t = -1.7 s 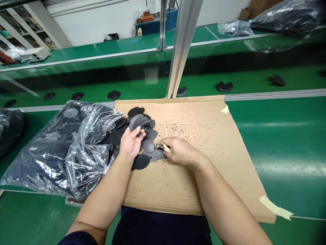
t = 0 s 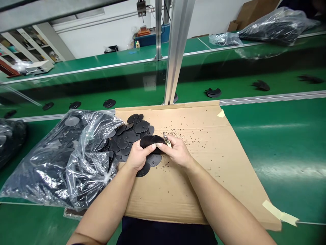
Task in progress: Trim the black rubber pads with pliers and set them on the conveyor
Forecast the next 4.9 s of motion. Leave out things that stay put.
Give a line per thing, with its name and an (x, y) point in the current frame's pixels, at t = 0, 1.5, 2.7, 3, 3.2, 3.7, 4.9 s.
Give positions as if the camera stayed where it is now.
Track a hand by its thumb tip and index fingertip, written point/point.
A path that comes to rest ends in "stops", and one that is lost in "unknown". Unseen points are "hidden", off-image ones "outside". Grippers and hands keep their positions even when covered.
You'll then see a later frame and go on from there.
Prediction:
small cutting pliers: (167, 141) (166, 146) (178, 133) (177, 134) (176, 134) (183, 132) (161, 143)
black curved rubber pad: (149, 142) (152, 142) (132, 101) (128, 102) stops
black curved rubber pad: (175, 99) (175, 99) (175, 99) (175, 99) (177, 97) (170, 93) (143, 142)
left hand: (157, 145)/(156, 140) (155, 143)/(156, 138) (150, 99)/(147, 93) (160, 99)/(151, 92) (160, 98)/(155, 91) (135, 100)/(137, 99) (145, 136)/(143, 127)
right hand: (158, 143)/(165, 147) (160, 145)/(155, 142) (172, 131)/(172, 127) (172, 131)/(171, 127) (172, 131)/(171, 127) (178, 128)/(176, 125) (158, 145)/(156, 135)

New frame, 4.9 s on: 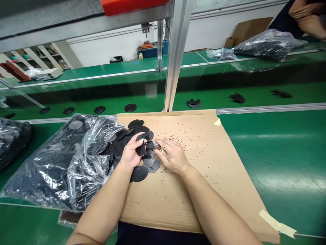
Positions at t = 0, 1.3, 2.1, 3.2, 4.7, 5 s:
small cutting pliers: (159, 148) (158, 148) (159, 148) (156, 157) (155, 151) (149, 156)
black curved rubber pad: (142, 144) (142, 145) (142, 144) (148, 139) (143, 142) (137, 134)
left hand: (144, 141)/(143, 133) (144, 140)/(142, 133) (144, 140)/(141, 133) (147, 139)/(145, 134) (144, 135)/(144, 134) (137, 133)/(133, 131)
right hand: (156, 150)/(154, 141) (160, 150)/(154, 144) (158, 149)/(154, 143) (153, 158)/(149, 152) (155, 154)/(152, 149) (147, 161)/(149, 152)

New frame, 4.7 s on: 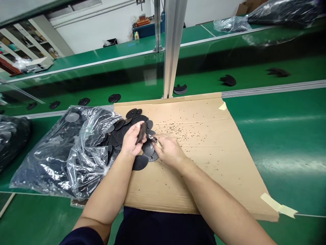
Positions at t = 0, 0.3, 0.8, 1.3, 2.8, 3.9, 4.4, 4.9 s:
small cutting pliers: (155, 140) (148, 146) (170, 131) (171, 133) (164, 140) (168, 132) (158, 131) (173, 128)
black curved rubber pad: (142, 132) (137, 123) (146, 125) (152, 133) (154, 134) (130, 96) stops
black curved rubber pad: (180, 89) (180, 89) (180, 89) (180, 89) (180, 89) (180, 89) (168, 99) (148, 115)
flat black oval disc: (148, 148) (148, 148) (150, 135) (152, 133) hidden hidden hidden hidden
left hand: (142, 124)/(143, 123) (134, 123)/(131, 121) (144, 128)/(142, 125) (153, 132)/(152, 130) (152, 133)/(153, 130) (162, 91)/(161, 91) unknown
right hand: (155, 144)/(152, 139) (147, 150)/(149, 142) (159, 134)/(161, 128) (161, 133)/(164, 126) (157, 138)/(155, 136) (164, 130)/(162, 126) (155, 131)/(157, 126) (164, 130)/(171, 119)

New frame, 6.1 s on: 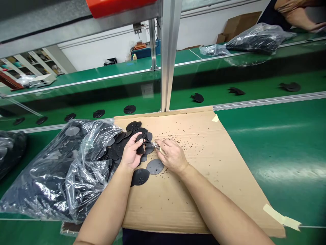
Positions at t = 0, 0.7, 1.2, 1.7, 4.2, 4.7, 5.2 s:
small cutting pliers: (158, 148) (161, 147) (155, 150) (153, 154) hidden hidden (172, 139)
flat black oval disc: (155, 167) (155, 167) (155, 167) (155, 167) hidden hidden (165, 140)
left hand: (144, 140)/(141, 133) (143, 138)/(138, 135) (144, 137)/(144, 135) (146, 140)/(149, 138) (152, 141)/(153, 138) (153, 154)/(158, 150) (147, 140)/(151, 139)
right hand: (157, 149)/(155, 140) (159, 148)/(156, 140) (154, 154)/(151, 144) (153, 157)/(149, 150) unknown

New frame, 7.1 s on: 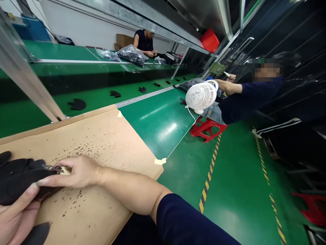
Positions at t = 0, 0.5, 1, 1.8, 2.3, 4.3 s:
small cutting pliers: (60, 169) (60, 167) (55, 171) (51, 183) (76, 151) (70, 155)
black curved rubber pad: (20, 185) (43, 177) (31, 172) outside outside outside
right hand: (39, 186)/(53, 179) (39, 192)/(52, 175) (38, 184)/(44, 173) (43, 184)/(33, 186) (64, 153)/(65, 150) (60, 157)/(62, 155)

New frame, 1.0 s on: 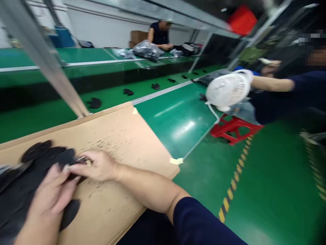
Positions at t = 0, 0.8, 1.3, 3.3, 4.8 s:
small cutting pliers: (83, 161) (80, 171) (99, 144) (94, 148) (83, 154)
black curved rubber pad: (66, 160) (41, 176) (29, 159) outside outside
black curved rubber pad: (94, 103) (94, 103) (94, 103) hidden (50, 164)
left hand: (75, 164)/(72, 157) (66, 165)/(77, 159) (47, 158)/(40, 155) unknown
right hand: (72, 170)/(75, 161) (75, 170)/(68, 171) (90, 146)/(90, 143) (87, 149)/(88, 147) (82, 160)/(78, 147)

